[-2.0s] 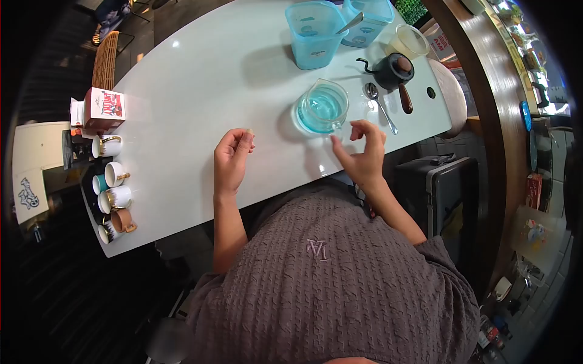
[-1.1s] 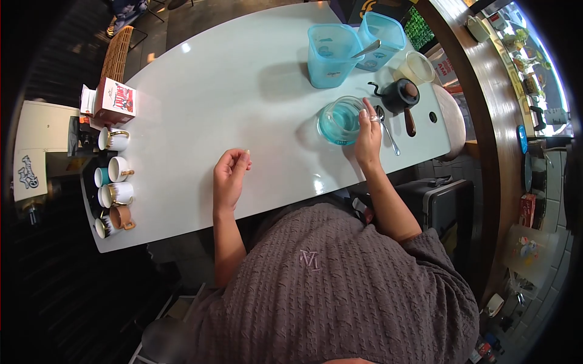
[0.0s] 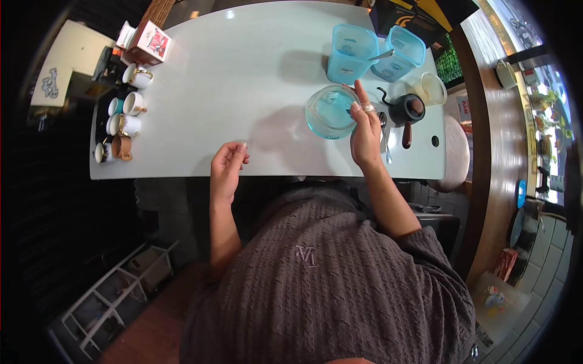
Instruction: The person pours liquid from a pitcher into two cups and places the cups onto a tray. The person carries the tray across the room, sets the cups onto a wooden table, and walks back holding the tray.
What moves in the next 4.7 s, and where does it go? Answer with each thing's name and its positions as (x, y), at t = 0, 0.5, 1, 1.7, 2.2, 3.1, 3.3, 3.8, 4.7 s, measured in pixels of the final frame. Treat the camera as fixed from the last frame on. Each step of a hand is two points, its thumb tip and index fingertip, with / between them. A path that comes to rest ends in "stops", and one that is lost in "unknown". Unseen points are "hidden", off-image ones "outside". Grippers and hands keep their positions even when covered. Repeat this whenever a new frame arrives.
glass pitcher: (332, 111) (335, 136) (291, 139) (197, 113) (191, 116) (202, 116) (223, 112) (283, 103) (219, 59)
teal cup with white inside: (117, 106) (117, 106) (117, 106) (114, 107) (124, 103) (103, 98) (105, 97) (155, 116) (198, 129)
left hand: (241, 146)/(245, 148) (240, 207)/(245, 208) (207, 204)/(213, 206) (112, 109)/(101, 106) (126, 106)/(118, 101) (104, 100)/(92, 98) (97, 100)/(93, 92) (139, 120)/(144, 102) (198, 153)/(181, 112)
right hand: (355, 105)/(355, 81) (353, 122)/(339, 108) (305, 117)/(291, 111) (199, 94)/(208, 78) (192, 100)/(203, 84) (205, 98)/(218, 81) (231, 96)/(239, 80) (298, 84)/(293, 72) (194, 41)/(195, 25)

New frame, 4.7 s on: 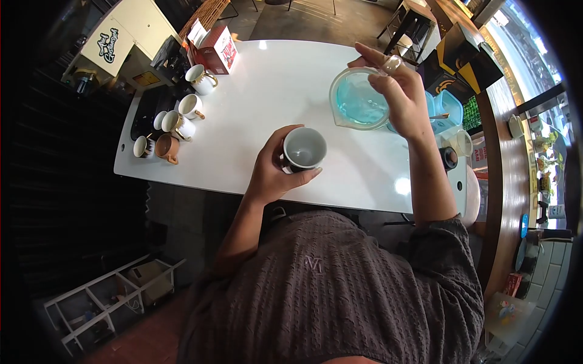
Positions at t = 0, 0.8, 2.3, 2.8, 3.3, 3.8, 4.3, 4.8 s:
glass pitcher: (363, 97) (332, 106) (350, 109) (360, 111) (365, 115) (367, 118) (366, 118) (355, 118)
teal cup with white inside: (303, 150) (295, 151) (318, 154) (326, 155) (334, 156) (337, 157) (334, 157) (327, 161)
left hand: (315, 172)/(302, 129) (316, 171)/(301, 131) (336, 170)/(319, 134) unknown
right hand: (373, 79)/(357, 60) (337, 97)/(327, 70) (356, 99)/(336, 53) (365, 99)/(350, 69) (368, 102)/(355, 69) (369, 106)/(354, 65) (367, 104)/(353, 72) (358, 106)/(340, 66)

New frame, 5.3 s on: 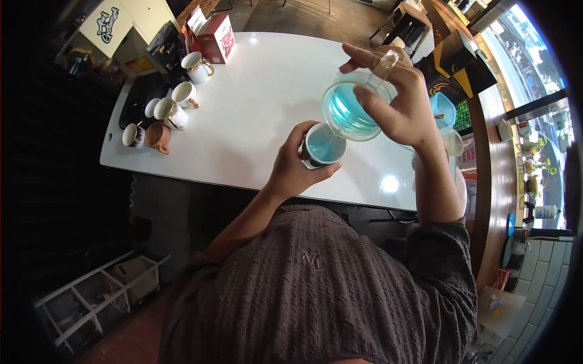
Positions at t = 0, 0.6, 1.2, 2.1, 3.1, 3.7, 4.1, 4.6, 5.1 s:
glass pitcher: (358, 105) (358, 100) (373, 99) (386, 102) (371, 106) (354, 101) (348, 102) (355, 105) (366, 107)
teal cup with white inside: (323, 146) (324, 140) (333, 139) (348, 138) (335, 145) (324, 147) (323, 147) (326, 146) (332, 146)
right hand: (361, 95)/(348, 55) (361, 92)/(355, 53) (376, 91)/(370, 52) (389, 94)/(377, 56) (374, 99)/(357, 61) (355, 96)/(340, 56) (351, 96)/(337, 56) (358, 99)/(345, 58) (371, 101)/(355, 51)

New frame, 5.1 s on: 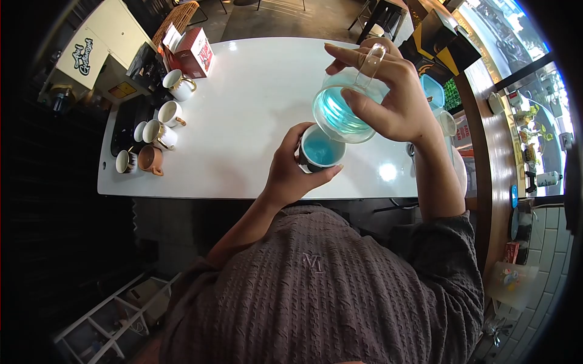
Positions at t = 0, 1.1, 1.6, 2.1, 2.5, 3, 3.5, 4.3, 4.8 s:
glass pitcher: (350, 105) (361, 98) (368, 98) (382, 108) (395, 135) (392, 152) (387, 150) (341, 147) (319, 152)
teal cup with white inside: (322, 147) (329, 142) (333, 142) (335, 146) (284, 125) (258, 110) stops
left hand: (338, 169)/(317, 128) (346, 161)/(325, 122) (350, 162)/(329, 122) (350, 167)/(333, 127) (297, 136)/(282, 114) (271, 115)/(258, 104) (260, 114)/(231, 101) (144, 147)/(147, 118) (141, 139)/(142, 118)
right hand: (354, 98)/(330, 49) (362, 92)/(340, 42) (371, 91)/(349, 43) (390, 94)/(385, 62) (413, 120)/(411, 104) (411, 139)/(409, 122) (406, 137)/(402, 123) (361, 130)/(359, 114) (336, 135)/(338, 119)

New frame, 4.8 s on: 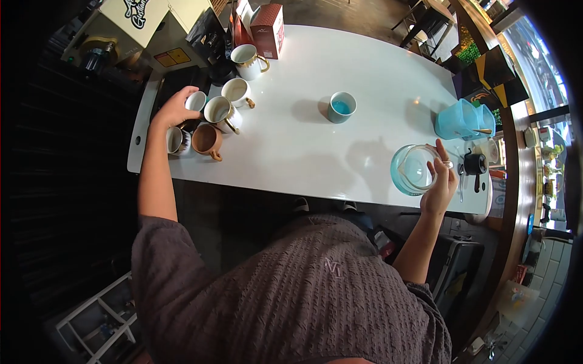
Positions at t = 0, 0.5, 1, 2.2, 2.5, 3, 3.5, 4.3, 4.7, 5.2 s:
glass pitcher: (416, 169) (427, 166) (454, 163) (488, 150) (486, 150) (483, 152) (482, 154) (487, 155) stops
teal cup with white inside: (196, 102) (206, 79) (363, 132) (440, 169) (437, 169) (435, 169) (436, 170) (438, 172) (438, 172) (442, 175)
left hand: (198, 116)/(200, 92) (200, 85)/(186, 58) (369, 147)/(343, 97) (442, 188)/(435, 146) (438, 190)/(430, 146) (437, 189)/(429, 145) (439, 190)/(431, 148) (440, 192)/(432, 151) (440, 191)/(433, 151) (443, 195)/(436, 152)
right hand: (438, 159)/(435, 143) (449, 156)/(444, 140) (472, 154)/(469, 137) (490, 144)/(488, 96) (486, 145)/(485, 96) (483, 149)/(483, 97) (483, 152)/(483, 100) (486, 152)/(488, 104) stops

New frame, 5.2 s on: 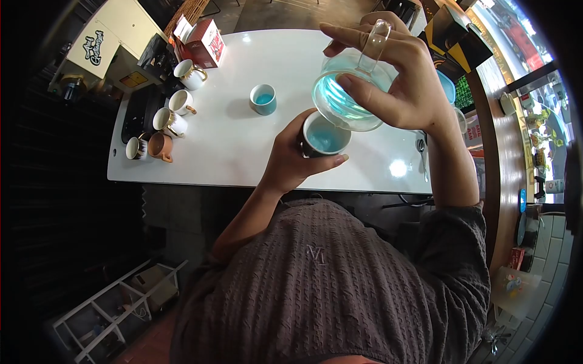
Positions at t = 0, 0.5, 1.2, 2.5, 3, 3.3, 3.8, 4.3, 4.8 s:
glass pitcher: (353, 87) (361, 89) (371, 89) (390, 98) (366, 95) (334, 88) (255, 73) (201, 81) (186, 90)
teal cup with white inside: (325, 135) (334, 136) (344, 136) (360, 133) (346, 134) (321, 129) (269, 119) (234, 119) (222, 121)
left hand: (342, 160)/(329, 114) (352, 163)/(339, 116) (361, 163)/(347, 116) (384, 154)/(359, 115) (369, 152)/(343, 115) (345, 147)/(321, 110) (290, 138)/(269, 101) (248, 136)/(234, 101) (232, 138)/(224, 104)
right hand: (350, 85)/(327, 30) (357, 84)/(334, 29) (368, 86)/(343, 31) (393, 95)/(362, 49) (368, 88)/(349, 66) (332, 80)/(318, 57) (253, 68)/(241, 48) (197, 77)/(190, 58) (180, 88)/(178, 69)

